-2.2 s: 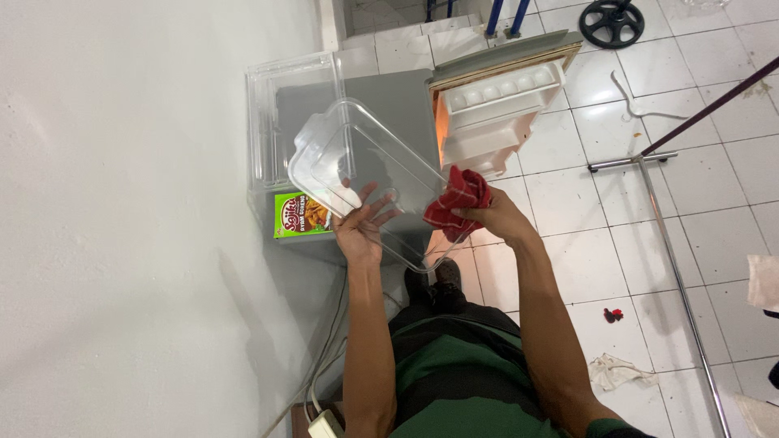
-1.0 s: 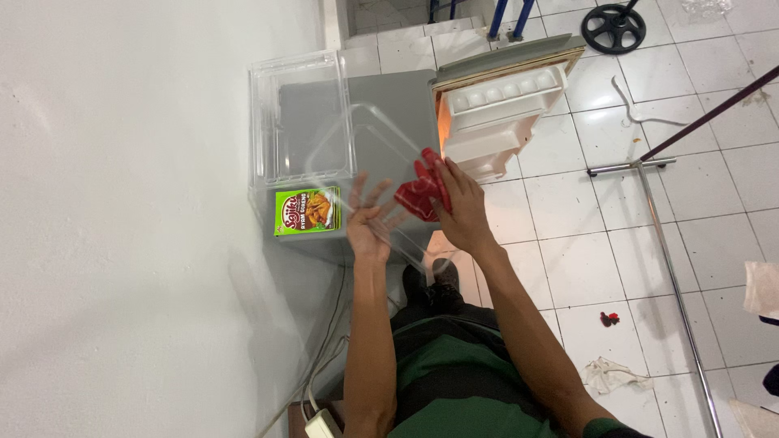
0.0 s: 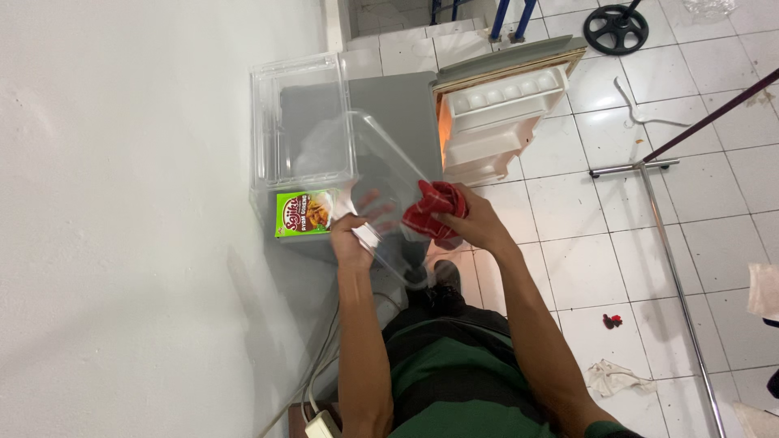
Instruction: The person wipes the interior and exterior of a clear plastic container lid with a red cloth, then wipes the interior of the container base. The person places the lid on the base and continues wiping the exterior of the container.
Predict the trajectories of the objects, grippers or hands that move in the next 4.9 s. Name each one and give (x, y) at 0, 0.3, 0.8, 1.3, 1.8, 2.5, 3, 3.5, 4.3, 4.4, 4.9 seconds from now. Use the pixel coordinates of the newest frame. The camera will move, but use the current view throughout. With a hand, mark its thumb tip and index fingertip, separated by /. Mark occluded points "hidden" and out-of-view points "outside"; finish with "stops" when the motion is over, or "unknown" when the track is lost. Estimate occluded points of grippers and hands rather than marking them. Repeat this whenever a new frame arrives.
clear plastic container lid: (375, 197) (431, 234) (401, 202) (365, 192) (392, 171) (427, 171) (436, 152) (442, 148) (441, 147) (433, 152) (456, 136)
red checked cloth: (435, 211) (467, 182) (442, 204) (445, 192) (483, 176) (529, 161) (481, 173) (466, 181) (479, 173) (491, 169) (494, 158)
left hand: (360, 219)/(356, 183) (405, 236)/(417, 203) (378, 213)/(376, 177) (352, 216)/(322, 193) (370, 202)/(346, 172) (353, 205)/(338, 176) (371, 198)/(356, 171) (377, 199)/(360, 171) (375, 195)/(357, 164) (365, 197)/(349, 168) (385, 182)/(377, 151)
right hand: (434, 217)/(440, 185) (464, 182)/(474, 162) (441, 207)/(447, 180) (444, 195)/(448, 177) (483, 179)/(488, 167) (528, 164)/(528, 150) (475, 174)/(478, 161) (458, 184)/(458, 171) (475, 173)/(476, 163) (489, 168)/(489, 157) (494, 159)/(492, 148)

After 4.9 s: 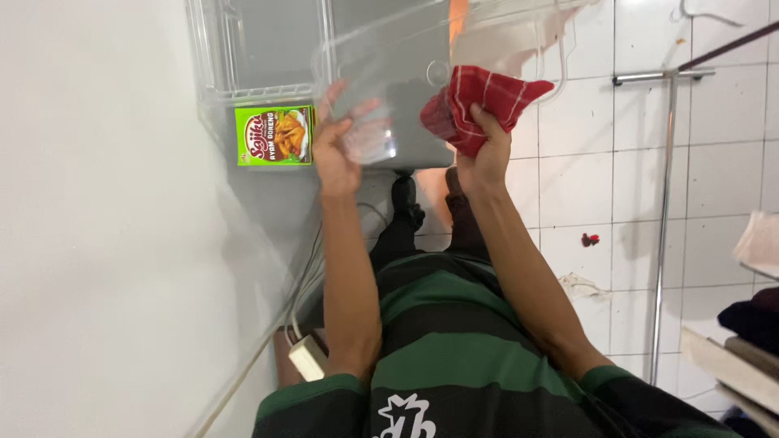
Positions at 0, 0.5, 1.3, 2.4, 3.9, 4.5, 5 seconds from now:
clear plastic container lid: (438, 73) (460, 120) (380, 133) (313, 350) (369, 385) (388, 418) (405, 388)
red checked cloth: (480, 107) (500, 103) (417, 101) (338, 239) (349, 366) (385, 416) (390, 366)
left hand: (346, 121)/(342, 79) (422, 134)/(416, 110) (373, 159)/(333, 141) (362, 373)/(339, 391) (422, 400)/outside outside outside
right hand: (478, 108)/(480, 92) (511, 112)/(502, 78) (421, 98)/(392, 81) (344, 243)/(322, 241) (387, 365)/(342, 392) (421, 407)/outside (423, 364)/(386, 390)

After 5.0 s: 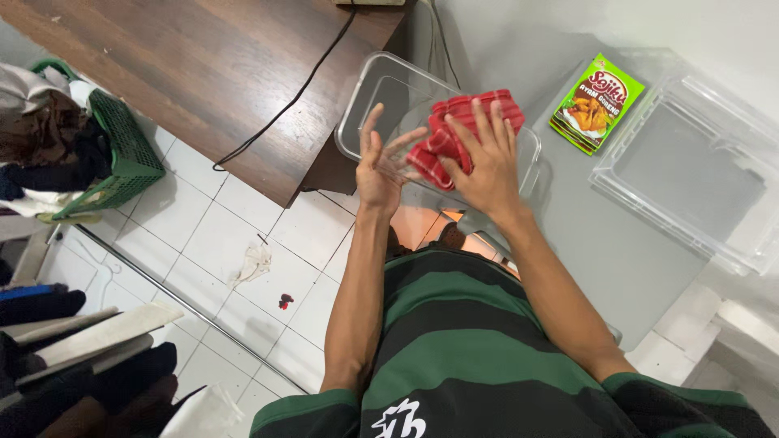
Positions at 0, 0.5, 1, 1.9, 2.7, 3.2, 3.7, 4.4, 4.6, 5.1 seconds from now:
clear plastic container lid: (436, 134) (444, 145) (432, 135) (475, 128) (449, 91) (467, 84) (489, 125) (523, 190) (536, 187) (548, 198)
red checked cloth: (463, 134) (451, 139) (451, 136) (483, 121) (472, 99) (486, 94) (490, 117) (554, 216) (568, 213) (592, 212)
left hand: (369, 132)/(381, 108) (367, 142)/(377, 115) (362, 142)/(367, 116) (410, 129)/(416, 106) (382, 100)/(385, 79) (402, 73)/(412, 56) (432, 100)/(444, 91) (480, 163)/(464, 156) (491, 161)/(469, 156) (509, 187)/(512, 140)
right hand: (438, 162)/(447, 118) (428, 179)/(430, 133) (433, 175)/(433, 129) (465, 157)/(466, 111) (456, 137)/(452, 95) (463, 129)/(471, 87) (466, 144)/(475, 109) (523, 219)/(550, 201) (539, 217)/(565, 198) (565, 224)/(585, 199)

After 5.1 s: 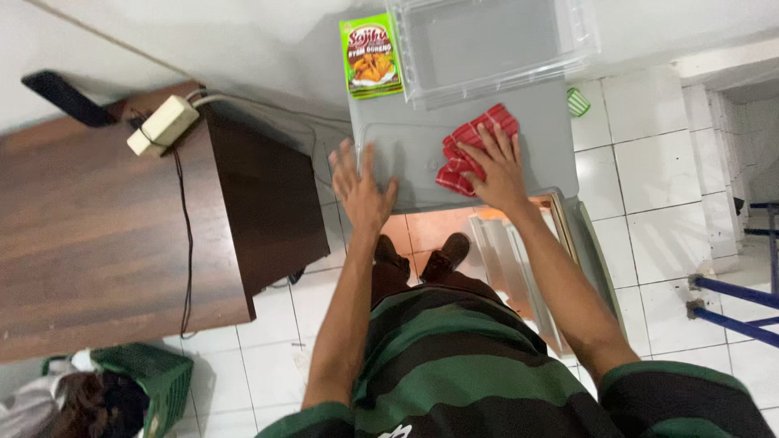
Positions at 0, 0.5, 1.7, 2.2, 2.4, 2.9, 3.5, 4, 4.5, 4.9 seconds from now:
red checked cloth: (476, 148) (447, 161) (457, 176) (467, 170) (467, 172) (450, 168) (466, 168) (443, 153) (492, 171) (453, 172)
left hand: (397, 182)/(366, 147) (405, 173)/(399, 145) (408, 181)/(402, 153) (410, 183)/(403, 155) (410, 184)/(402, 156) (407, 182)/(399, 156) (409, 182)/(402, 154) (413, 183)/(405, 155) (417, 183)/(412, 154) (416, 181)/(410, 150)
right hand: (466, 174)/(461, 143) (425, 193)/(431, 158) (436, 200)/(447, 169) (442, 190)/(458, 159) (447, 193)/(462, 160) (432, 192)/(441, 159) (444, 192)/(457, 159) (422, 182)/(428, 147) (463, 200)/(474, 180) (439, 200)/(445, 176)

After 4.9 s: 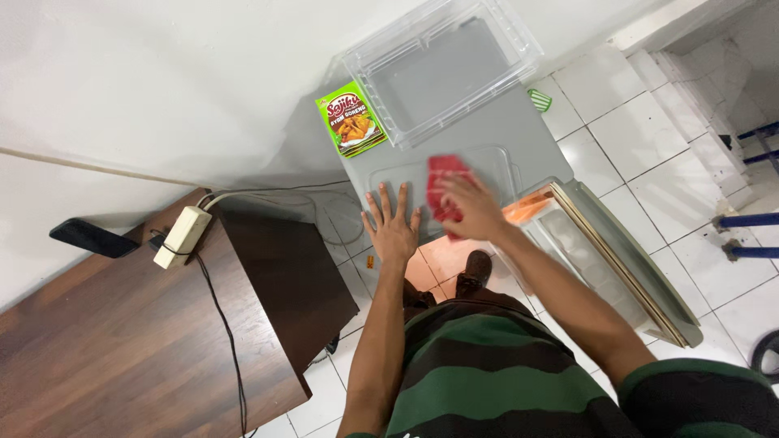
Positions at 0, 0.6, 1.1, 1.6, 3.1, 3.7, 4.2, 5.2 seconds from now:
clear plastic container lid: (439, 192) (435, 180) (428, 175) (446, 171) (429, 179) (427, 186) (428, 187) (435, 187)
red checked cloth: (449, 191) (437, 175) (476, 149) (507, 152) (473, 152) (469, 165) (428, 174) (394, 194)
left hand: (418, 210)/(403, 185) (413, 203)/(397, 179) (416, 202)/(397, 180) (427, 193)/(407, 168) (430, 194)/(422, 166) (430, 196)/(419, 167) (420, 190)/(404, 165) (429, 204)/(411, 178)
right hand: (445, 221)/(443, 197) (424, 208)/(419, 172) (457, 174)/(463, 139) (490, 163)/(507, 134) (458, 170)/(462, 145) (452, 188)/(460, 155) (420, 209)/(420, 172) (451, 188)/(459, 157)

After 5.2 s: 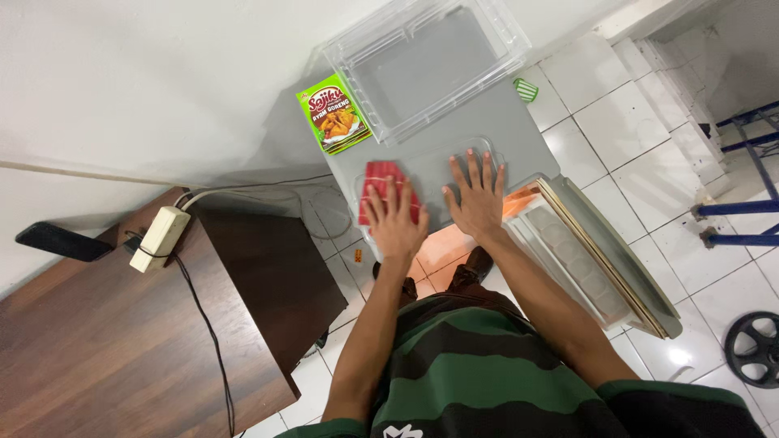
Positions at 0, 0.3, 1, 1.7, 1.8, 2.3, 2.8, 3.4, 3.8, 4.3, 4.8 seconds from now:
clear plastic container lid: (428, 187) (428, 188) (428, 184) (425, 184) (425, 186) (425, 185) (422, 184) (423, 186) (425, 187) (424, 190) (411, 190)
red checked cloth: (387, 193) (393, 186) (371, 190) (367, 200) (368, 206) (365, 195) (362, 199) (369, 201) (381, 199) (398, 195) (366, 207)
left hand: (422, 205)/(405, 178) (424, 196)/(411, 168) (398, 201)/(373, 173) (382, 200)/(365, 179) (382, 207)/(365, 187) (375, 190)/(358, 172) (375, 194)/(359, 173) (395, 204)/(377, 180) (411, 211)/(399, 184) (427, 205)/(414, 176) (390, 202)/(367, 182)
right hand: (446, 189)/(454, 157) (444, 191)/(452, 158) (431, 200)/(457, 157) (426, 207)/(458, 156) (426, 207)/(458, 157) (426, 208)/(456, 158) (431, 208)/(442, 168) (433, 202)/(440, 169) (436, 194)/(440, 168) (437, 193)/(438, 166) (429, 193)/(429, 165)

